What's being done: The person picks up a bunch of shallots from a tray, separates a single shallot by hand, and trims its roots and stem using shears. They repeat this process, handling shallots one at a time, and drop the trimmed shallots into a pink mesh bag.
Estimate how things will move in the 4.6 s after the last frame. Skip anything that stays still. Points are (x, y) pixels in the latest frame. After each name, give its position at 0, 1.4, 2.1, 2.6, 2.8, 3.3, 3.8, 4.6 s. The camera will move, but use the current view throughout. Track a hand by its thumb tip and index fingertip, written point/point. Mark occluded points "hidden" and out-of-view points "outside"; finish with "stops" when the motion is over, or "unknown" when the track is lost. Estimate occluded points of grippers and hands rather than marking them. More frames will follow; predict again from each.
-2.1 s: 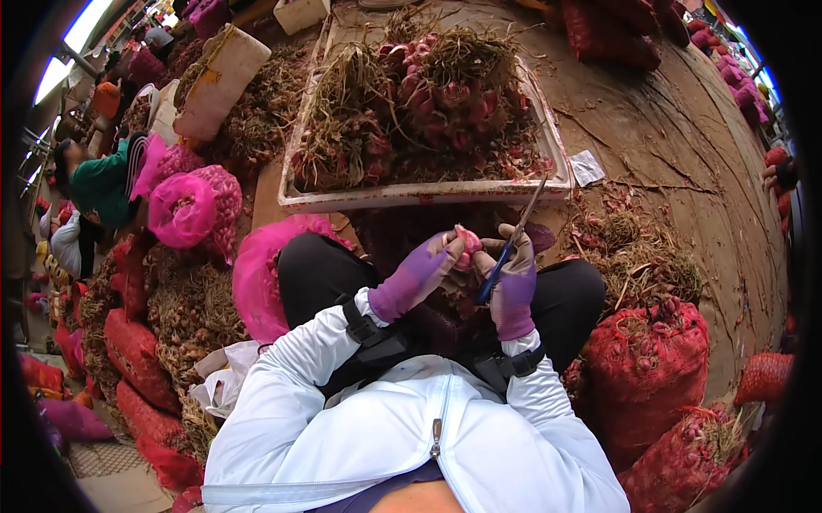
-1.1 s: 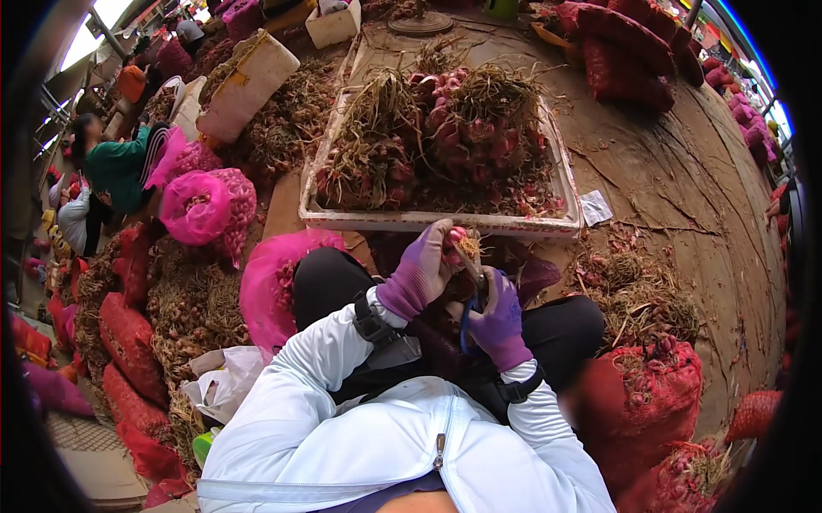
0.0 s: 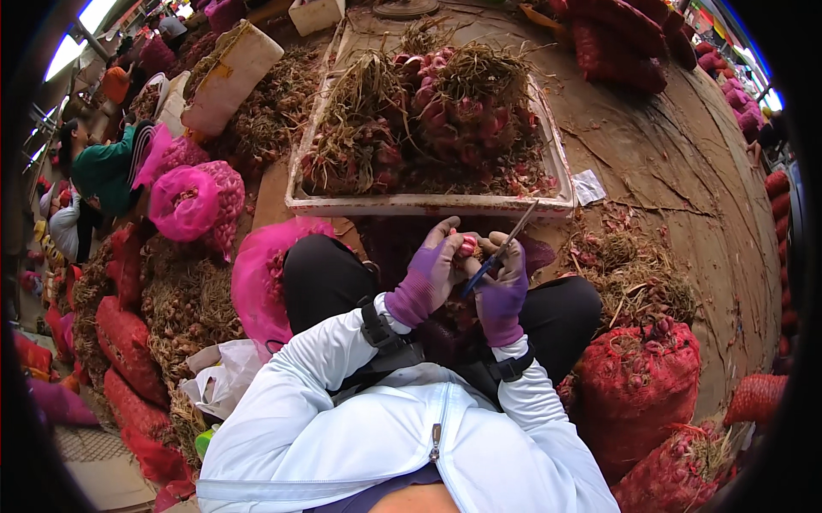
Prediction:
blue-handled shears: (501, 249) (472, 268) (509, 253) (507, 258) (499, 262) (500, 262) (487, 279) (477, 275)
small red shallot cluster: (467, 246) (443, 225) (460, 247) (458, 257) (463, 253) (467, 257) (459, 231) (455, 234)
left hand: (454, 232)/(459, 221) (425, 196)/(438, 195) (454, 228)/(456, 206) (449, 231)/(460, 216) (455, 233)/(468, 217) (470, 250)/(479, 232) (436, 220)/(450, 214) (447, 237)/(452, 201)
right hand: (470, 257)/(492, 236) (452, 288)/(478, 263) (474, 263)/(493, 243) (474, 270)/(491, 250) (469, 268)/(488, 250) (476, 271)/(494, 249) (464, 289)/(487, 261) (458, 291)/(481, 273)

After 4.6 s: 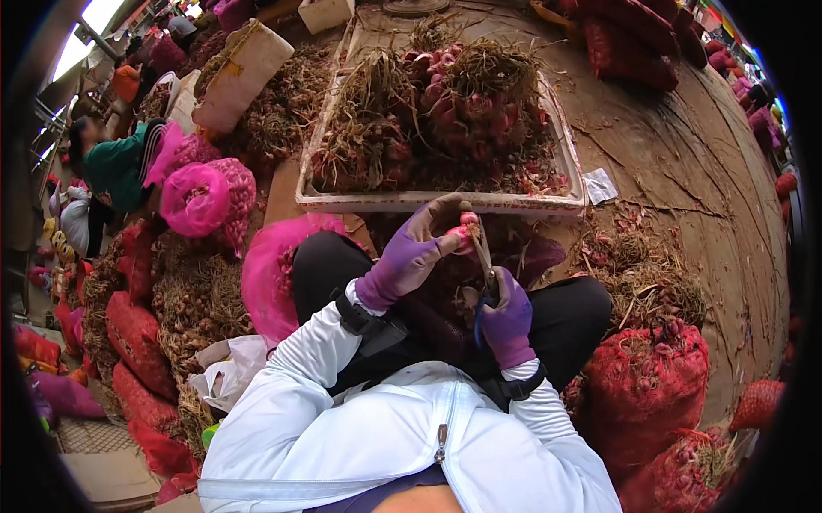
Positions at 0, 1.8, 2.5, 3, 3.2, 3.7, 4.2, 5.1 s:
blue-handled shears: (487, 274) (500, 263) (479, 269) (516, 272) (532, 256) (521, 262) (515, 259) (513, 259)
small red shallot cluster: (465, 232) (476, 273) (444, 216) (454, 237) (471, 255) (475, 260) (482, 269) (472, 255)
left hand: (457, 235)/(462, 200) (480, 287)/(490, 237) (440, 214)/(440, 187) (462, 246)/(444, 192) (477, 271)/(461, 202) (472, 273)/(469, 212) (482, 282)/(489, 227) (452, 244)/(471, 234)
right hand: (468, 290)/(492, 273) (492, 272)/(498, 255) (459, 289)/(483, 266) (479, 277)/(495, 267) (494, 256)/(521, 238) (492, 272)/(507, 249) (491, 265)/(496, 252) (490, 274)/(496, 255)

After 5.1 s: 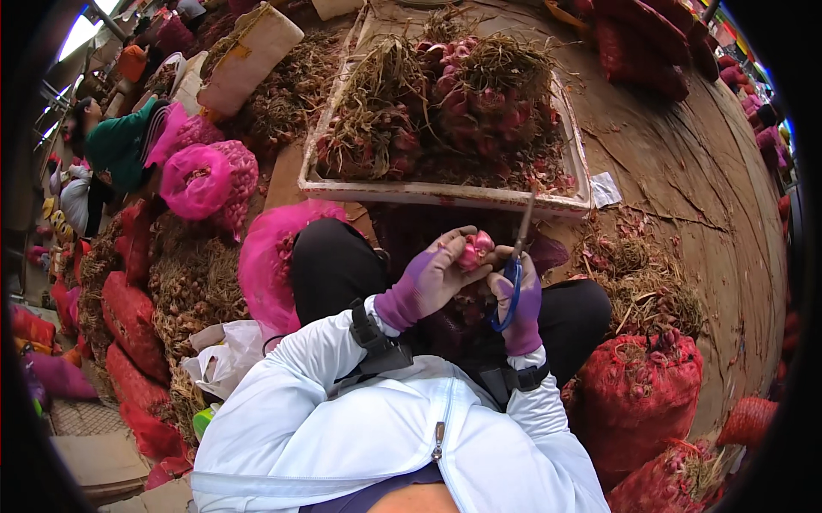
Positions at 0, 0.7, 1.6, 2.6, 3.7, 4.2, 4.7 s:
blue-handled shears: (516, 256) (479, 266) (522, 234) (380, 164) (394, 170) (387, 170) (388, 173)
small red shallot cluster: (475, 250) (446, 221) hidden hidden hidden hidden hidden
left hand: (456, 238)/(475, 228) (422, 210)/(452, 207) (315, 234)/(301, 226) (352, 151)/(364, 115) (366, 143)/(359, 126) (361, 142)/(364, 123) (341, 135)/(343, 118)
right hand: (492, 270)/(499, 251) (464, 280)/(485, 260) (495, 248)/(508, 230) (376, 147)/(371, 176) (387, 150)/(385, 174) (378, 153)/(380, 179) (375, 159)/(381, 181)

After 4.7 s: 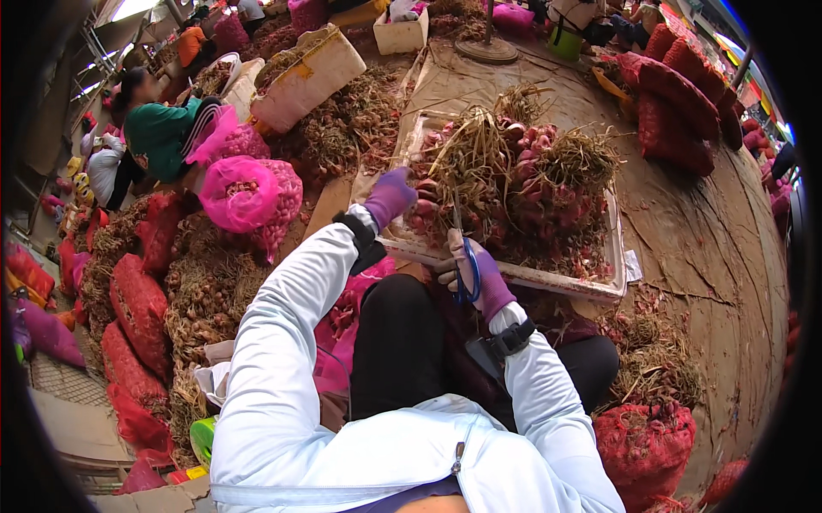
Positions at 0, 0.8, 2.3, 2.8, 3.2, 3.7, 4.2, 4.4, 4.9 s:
blue-handled shears: (460, 244) (456, 243) (447, 243) (454, 254) (437, 236) (431, 235) (446, 232) (482, 263) (569, 294)
shallot bunch with dry roots and stems: (424, 198) (432, 191) (415, 190) (398, 184) (398, 187) (392, 190) (397, 184) (436, 199) (547, 292)
left hand: (410, 190)/(412, 173) (425, 201)/(424, 149) (388, 188)/(401, 181) (376, 179)/(389, 167) (375, 185)/(385, 173) (369, 190)/(382, 179) (376, 189)/(390, 176) (406, 194)/(426, 180) (538, 309)/(542, 282)
right hand: (451, 228)/(451, 249) (452, 227)/(442, 251) (471, 228)/(430, 244) (481, 236)/(439, 262) (461, 213)/(419, 239) (437, 214)/(415, 242) (466, 211)/(430, 242) (508, 269)/(471, 264) (546, 301)/(561, 282)

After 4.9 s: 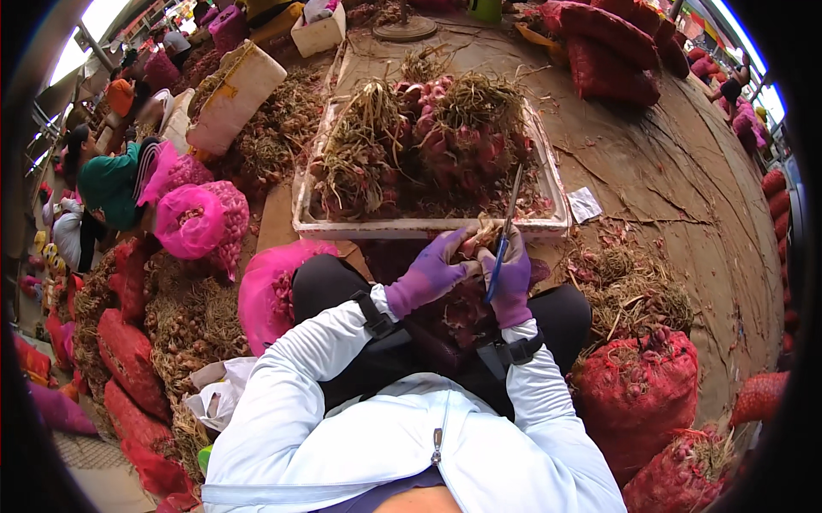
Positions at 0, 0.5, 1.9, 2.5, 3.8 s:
blue-handled shears: (503, 236) (508, 249) (495, 257) (512, 258) (501, 262)
shallot bunch with dry roots and stems: (479, 239) (472, 251) (464, 245) (465, 269) (459, 272)
left hand: (473, 258)/(473, 230) (455, 251)/(474, 239) (456, 248)/(465, 239) (456, 285)/(466, 268) (459, 284)/(460, 266)
right hand: (480, 248)/(492, 226) (486, 259)/(497, 243) (471, 269)/(485, 243) (486, 264)/(504, 243) (477, 270)/(486, 253)

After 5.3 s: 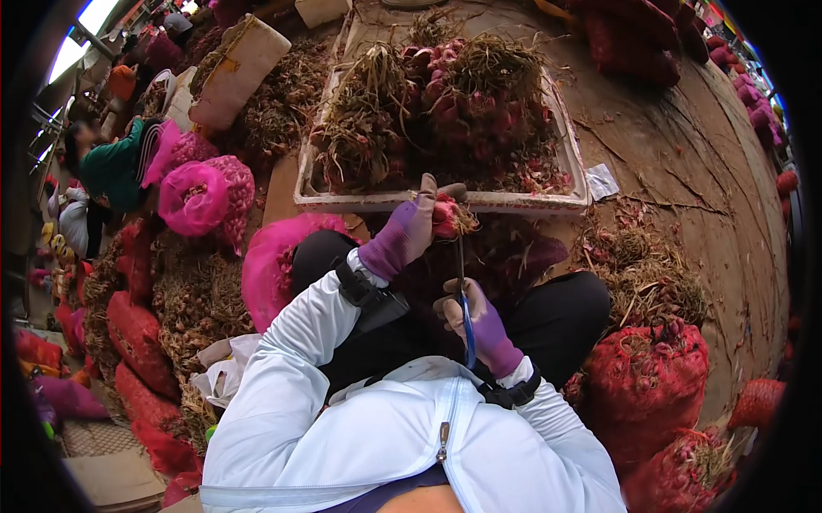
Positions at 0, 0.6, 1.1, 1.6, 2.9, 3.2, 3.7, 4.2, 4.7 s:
blue-handled shears: (464, 295) (478, 287) (508, 251) (501, 265) (520, 248) (529, 250) (518, 246) (517, 245) (528, 250)
shallot bunch with dry roots and stems: (448, 218) (445, 253) (483, 248) (483, 247) (486, 247) (478, 244) (474, 252) (471, 250) (488, 249)
left hand: (425, 172)/(462, 190) (450, 227)/(457, 230) (474, 238)/(485, 240) (476, 250)/(486, 232) (472, 240)/(473, 235) (465, 237)/(466, 233) (467, 242)/(472, 234) (468, 239)/(474, 228) (479, 232)/(484, 236)
right hand: (445, 303)/(449, 289) (458, 289)/(465, 292) (478, 260)/(502, 236) (493, 264)/(505, 242) (495, 256)/(511, 233) (504, 254)/(519, 233) (496, 257)/(507, 237) (491, 255)/(507, 233) (502, 249)/(513, 236)

